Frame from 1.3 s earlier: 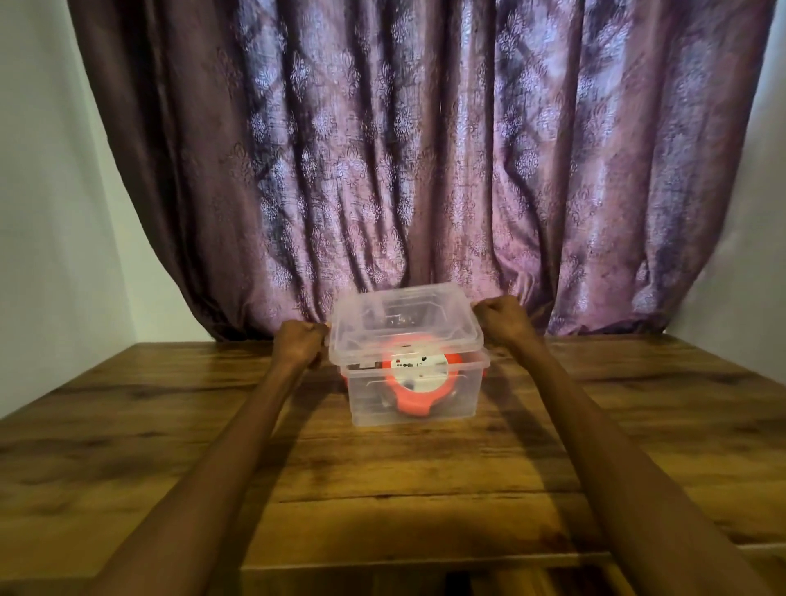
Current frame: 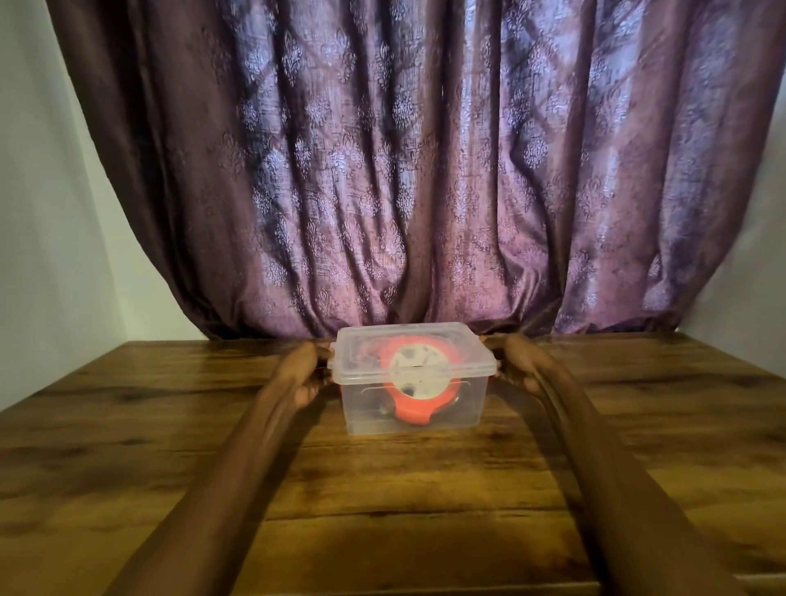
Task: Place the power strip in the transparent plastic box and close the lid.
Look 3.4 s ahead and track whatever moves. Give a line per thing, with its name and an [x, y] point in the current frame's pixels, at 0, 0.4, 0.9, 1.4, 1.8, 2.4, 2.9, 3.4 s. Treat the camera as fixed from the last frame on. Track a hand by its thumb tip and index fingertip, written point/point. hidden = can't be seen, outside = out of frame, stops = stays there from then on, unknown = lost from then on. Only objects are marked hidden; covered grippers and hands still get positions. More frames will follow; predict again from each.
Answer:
transparent plastic box: [414, 396] [414, 396] [414, 396] [414, 396] [414, 396] [385, 394] [208, 400] [23, 419]
transparent plastic lid: [411, 349] [409, 350] [410, 348] [410, 350] [411, 348] [381, 351] [205, 354] [9, 375]
round orange and white power strip: [420, 374] [420, 374] [420, 374] [420, 374] [420, 374] [390, 374] [221, 373] [36, 387]
left hand: [330, 362]/[346, 347] [338, 351]/[342, 367] [349, 344]/[356, 342] [355, 365]/[354, 346] [351, 357]/[357, 333] [350, 378]/[338, 363] [198, 396]/[178, 392] [19, 412]/[2, 404]
right hand: [482, 348]/[469, 350] [480, 342]/[469, 370] [468, 340]/[454, 344] [467, 356]/[466, 329] [470, 355]/[463, 336] [422, 357]/[446, 339] [277, 349]/[275, 336] [105, 372]/[117, 341]

